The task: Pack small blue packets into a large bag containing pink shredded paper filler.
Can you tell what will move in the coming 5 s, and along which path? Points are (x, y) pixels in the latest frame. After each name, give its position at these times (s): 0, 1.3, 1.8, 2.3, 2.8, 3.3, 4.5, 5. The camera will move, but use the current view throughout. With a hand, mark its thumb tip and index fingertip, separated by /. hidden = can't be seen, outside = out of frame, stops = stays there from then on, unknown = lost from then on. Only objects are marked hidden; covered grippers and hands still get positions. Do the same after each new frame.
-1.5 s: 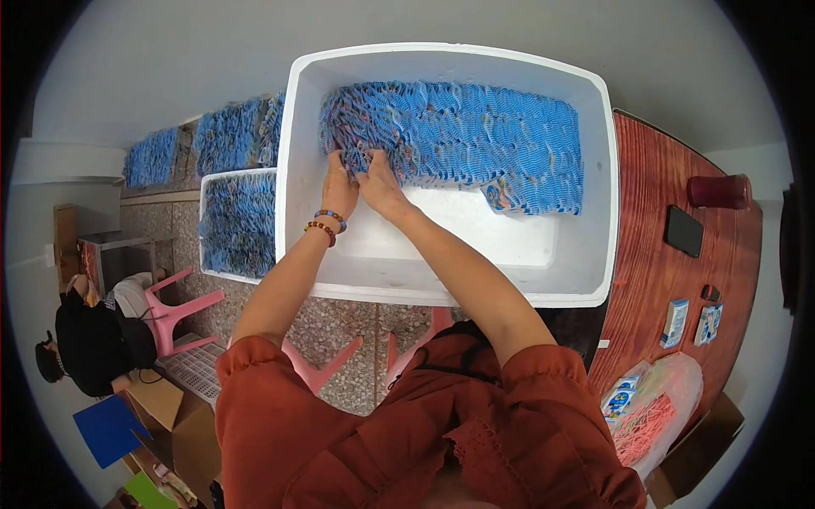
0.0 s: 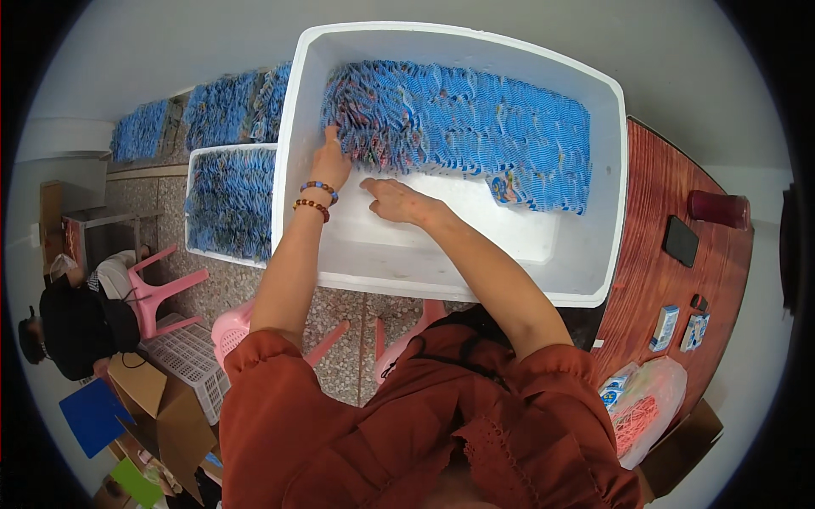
blue-and-white printed packet: (614, 391) (614, 391) (614, 391) (601, 392) (603, 393) (615, 409) (612, 406) (610, 415)
left hand: (344, 156)/(330, 125) (338, 152)/(322, 122) (610, 251)/(622, 247) (609, 387)/(617, 377) (610, 374)/(611, 367) (622, 402)/(622, 401) (624, 393)/(618, 398) (624, 395)/(615, 400)
right hand: (380, 204)/(364, 184) (498, 253)/(490, 235) (617, 389)/(618, 386) (595, 399)/(598, 399) (608, 406)/(609, 400) (607, 413)/(610, 407) (607, 437)/(611, 433) (593, 424)/(605, 417)

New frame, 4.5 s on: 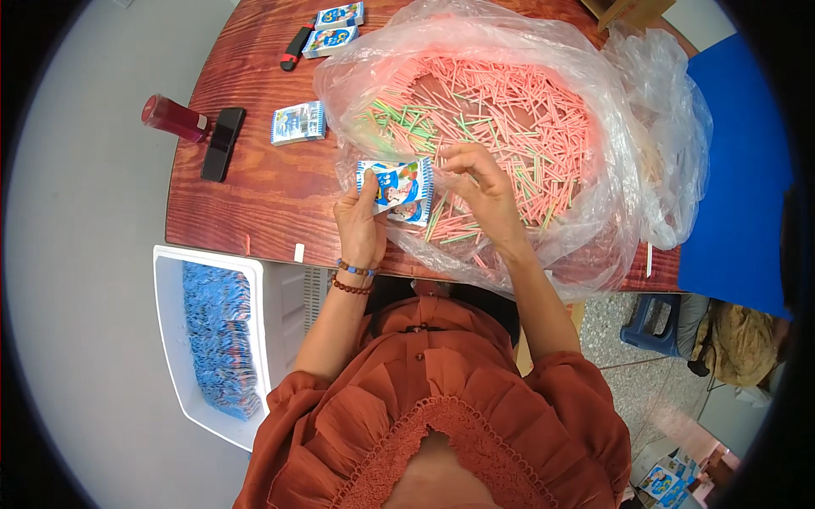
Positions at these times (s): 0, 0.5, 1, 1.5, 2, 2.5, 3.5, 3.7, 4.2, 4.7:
blue-and-white printed packet: (392, 185) (397, 191) (398, 197) (381, 189) (381, 190) (380, 180) (408, 164) (407, 162) (413, 152) (381, 144)
bunch of pink sticks: hidden hidden hidden hidden hidden (432, 82) (463, 133) (459, 134) hidden hidden
left hand: (368, 174)/(386, 174) (366, 177)/(388, 178) (372, 183)/(389, 182) (351, 185)/(371, 189) (351, 189)/(368, 194) (348, 183)/(366, 189) (375, 163)/(391, 170) (378, 163)/(391, 171) (377, 158)/(391, 159) (352, 153)/(369, 140)
right hand: (451, 173)/(445, 165) (415, 217)/(404, 198) (406, 212)/(397, 169) (417, 110)/(414, 110) (388, 62)/(391, 57) (422, 78)/(423, 82) (456, 127)/(440, 115) (441, 131)/(431, 114) (451, 134)/(436, 111) (456, 118)/(456, 117)

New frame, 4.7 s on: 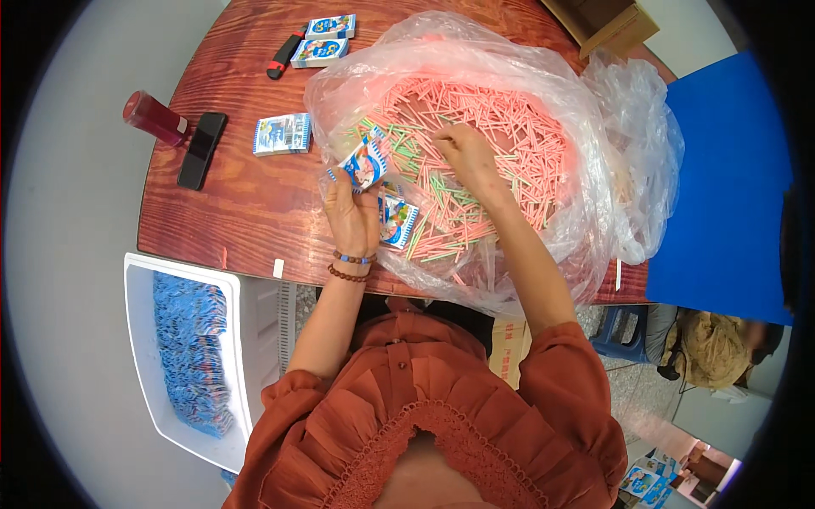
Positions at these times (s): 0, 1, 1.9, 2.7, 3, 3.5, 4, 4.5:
blue-and-white printed packet: (365, 162) (365, 172) (280, 160) (277, 152) stops
blue-and-white printed packet: (396, 221) (396, 221) (396, 221) (383, 212) (378, 212) (368, 203) (358, 210) (361, 210)
left hand: (336, 170)/(353, 158) (337, 177)/(352, 167) (274, 172)/(279, 166) (356, 209)/(338, 201) (365, 214)/(347, 210) (343, 212)/(346, 210) (348, 203)/(352, 198) (334, 200)/(351, 199)
right hand: (439, 139)/(438, 137) (402, 147)/(404, 144) (298, 140)/(305, 142) (393, 214)/(401, 194) (393, 185)/(399, 186) (389, 200)/(391, 187) (383, 203)/(386, 208) (411, 195)/(411, 197)

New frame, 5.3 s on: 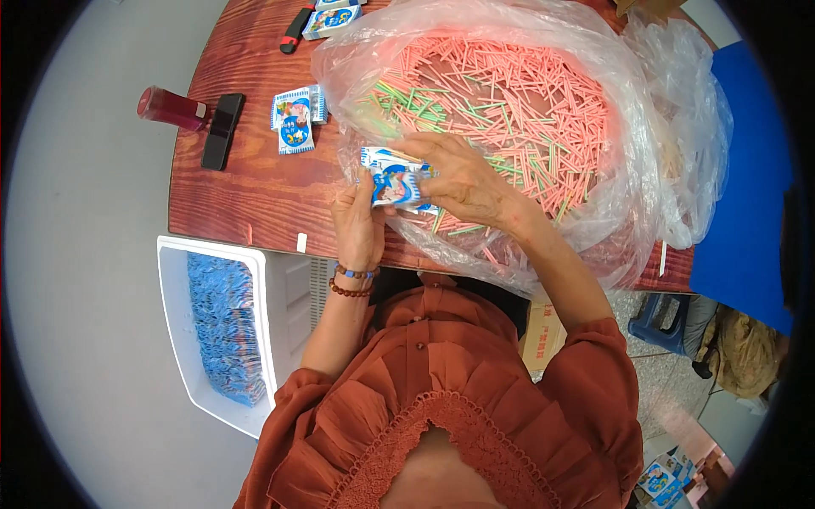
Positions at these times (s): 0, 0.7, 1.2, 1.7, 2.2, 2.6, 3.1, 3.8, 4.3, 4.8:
blue-and-white printed packet: (396, 186) (356, 187) (356, 188) (384, 159) (393, 152) (395, 152) (400, 152) (402, 131) (294, 153) (286, 142)
bunch of pink sticks: hidden hidden hidden (458, 93) (460, 133) (459, 136) (453, 128) hidden hidden hidden
left hand: (362, 173)/(384, 178) (330, 179)/(352, 180) (330, 182)/(351, 177) (352, 157)/(374, 153) (362, 149)/(383, 140) (369, 149)/(384, 136) (371, 146)/(389, 139) (385, 138)/(411, 119) (289, 171)/(291, 155) (314, 163)/(292, 150)
right hand: (425, 195)/(427, 196) (383, 60)/(386, 56) (409, 61)/(406, 62) (452, 71)/(436, 77) (470, 121)/(451, 106) (467, 126)/(448, 109) (449, 118)/(437, 97) (426, 126)/(428, 98) (320, 127)/(322, 124) (382, 150)/(384, 134)

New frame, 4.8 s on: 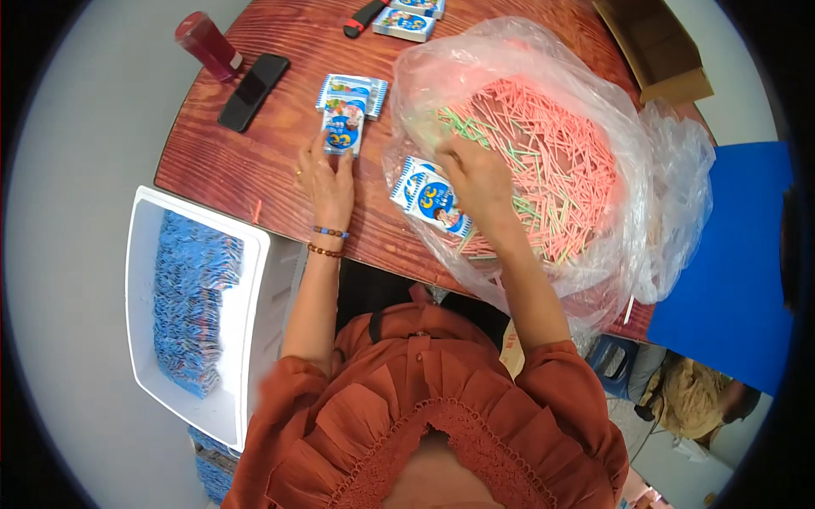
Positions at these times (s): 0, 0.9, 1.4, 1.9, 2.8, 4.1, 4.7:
blue-and-white printed packet: (436, 201) (425, 178) (421, 187) (422, 190) (397, 184) (406, 180) (417, 176)
bunch of pink and green sticks: hidden hidden hidden hidden hidden (510, 112) (518, 127)
left hand: (352, 154)/(333, 134) (424, 178)/(426, 170) (417, 179)/(420, 174) (419, 179)/(424, 178) (388, 177)/(402, 187) (396, 174)/(411, 182) (404, 170)/(419, 178)
right hand: (435, 165)/(439, 150) (459, 185)/(456, 184) (455, 187)/(451, 185) (454, 185)/(447, 186) (472, 141)/(466, 139) (507, 98)/(498, 100) (508, 126)/(499, 123)

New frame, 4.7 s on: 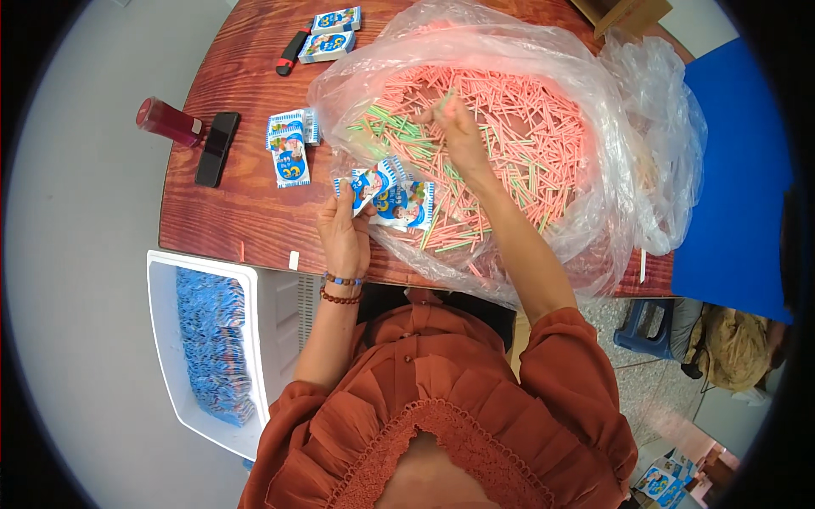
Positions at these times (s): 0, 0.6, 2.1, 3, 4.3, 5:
blue-and-white printed packet: (371, 185) (393, 173) (387, 162) (360, 158) (293, 166) (294, 168)
bunch of pink and green sticks: (448, 107) (459, 148) hidden hidden hidden hidden
left hand: (342, 185)/(358, 188) (362, 174)/(377, 169) (365, 162)/(380, 151) (339, 163)/(351, 147) (316, 189)/(287, 179) (368, 194)/(361, 186)
right hand: (436, 110)/(429, 110) (453, 142)/(445, 128) (417, 138)/(396, 103) (392, 162)/(391, 146) (412, 193)/(422, 182) (409, 179)/(410, 174)

